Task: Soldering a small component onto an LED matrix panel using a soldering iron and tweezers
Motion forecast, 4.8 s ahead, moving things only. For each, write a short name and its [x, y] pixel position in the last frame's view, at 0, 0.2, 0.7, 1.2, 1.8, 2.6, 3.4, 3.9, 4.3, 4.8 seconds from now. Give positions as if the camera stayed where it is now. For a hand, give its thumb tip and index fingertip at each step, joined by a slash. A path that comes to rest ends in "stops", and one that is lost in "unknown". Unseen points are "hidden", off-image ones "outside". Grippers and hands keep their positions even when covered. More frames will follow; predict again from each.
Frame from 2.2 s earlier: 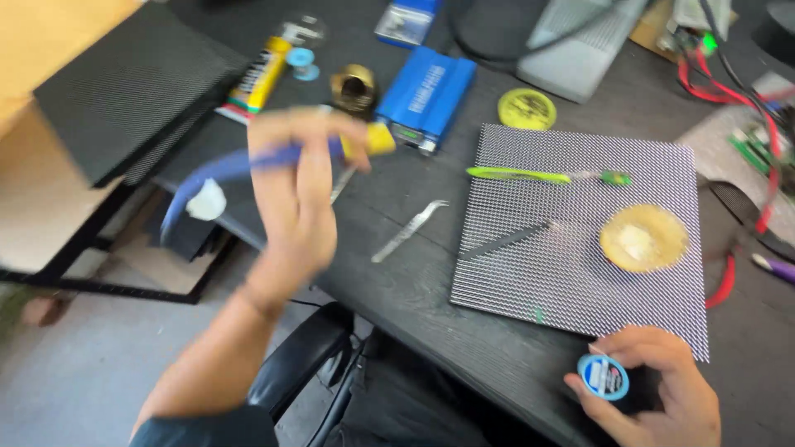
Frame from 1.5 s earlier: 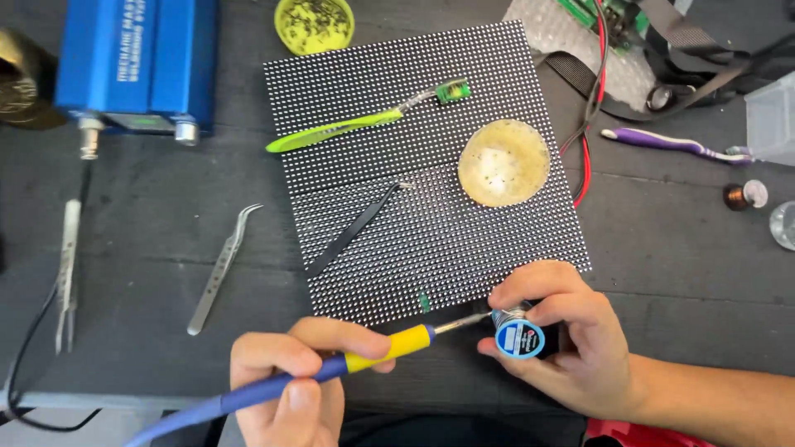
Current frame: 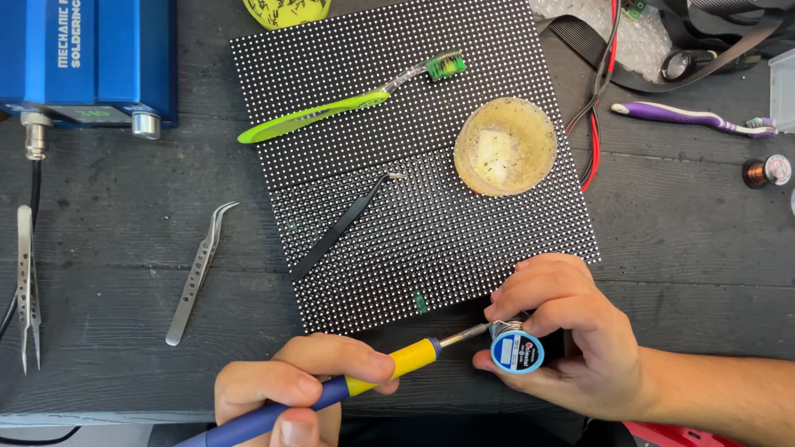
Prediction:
blue and yellow soldering iron: [360, 381] [360, 383] [360, 382] [358, 382] [340, 420] [358, 427] stops
left hand: [295, 411]/[304, 394] [292, 412]/[303, 392] [295, 412]/[305, 394] [291, 414]/[302, 393] outside outside/[384, 434] [373, 436]/[389, 426] [375, 430]/[389, 427] stops

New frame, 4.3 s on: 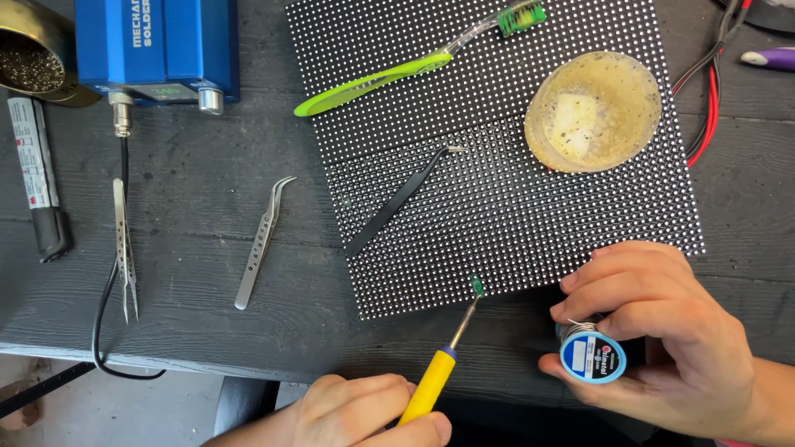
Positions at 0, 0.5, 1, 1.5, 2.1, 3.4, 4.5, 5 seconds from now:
blue and yellow soldering iron: [415, 412] [416, 414] [416, 415] [416, 415] [432, 434] [449, 427] [452, 430] [421, 435]
left hand: [431, 417]/[443, 422] [432, 419]/[445, 422] [429, 424]/[444, 423] [425, 424]/[442, 424] [435, 418]/[457, 425] [447, 396]/[469, 421] [453, 396]/[469, 430] [430, 445]/[447, 432]

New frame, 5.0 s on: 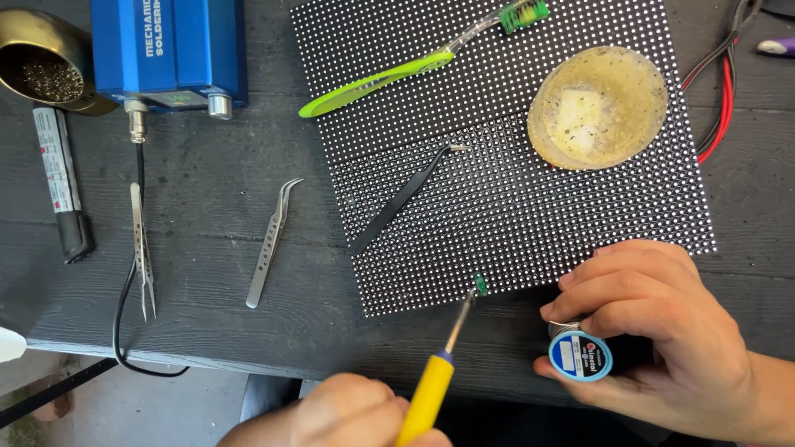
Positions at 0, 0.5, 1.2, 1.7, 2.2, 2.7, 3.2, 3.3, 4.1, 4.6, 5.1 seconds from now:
blue and yellow soldering iron: [416, 427] [412, 363] [426, 365] [428, 364] [428, 364] [429, 362] [422, 368] [411, 385] [430, 413] [436, 408] [436, 407]
blue spool of solder wire: [579, 354] [600, 349] [603, 348] [603, 348] [604, 348] [605, 347] [606, 350] [604, 351] [589, 347] stops
left hand: [426, 437]/[443, 424] [337, 404]/[347, 381] [352, 398]/[356, 366] [352, 394]/[359, 367] [348, 396]/[360, 364] [350, 390]/[361, 360] [342, 408]/[350, 377] [378, 423]/[346, 406] [450, 400]/[466, 407] [460, 393]/[471, 405] [458, 391]/[470, 405]
right hand: [538, 366]/[589, 332] [555, 355]/[620, 332] [558, 355]/[622, 336] [559, 357]/[623, 337] [560, 355]/[625, 336] [558, 353]/[625, 336] [560, 356]/[623, 337] [558, 356]/[623, 338] [548, 357]/[607, 333] stops

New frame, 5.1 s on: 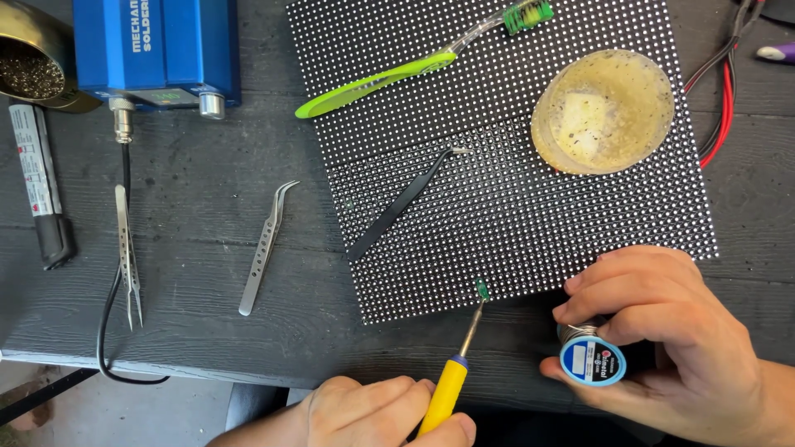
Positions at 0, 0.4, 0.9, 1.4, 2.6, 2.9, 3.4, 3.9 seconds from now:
left hand: [457, 406]/[469, 421] [456, 407]/[465, 424] [457, 410]/[466, 422] [443, 394]/[464, 423] [461, 407]/[471, 425] [460, 411]/[468, 422] [450, 405]/[466, 420] [458, 404]/[466, 414]

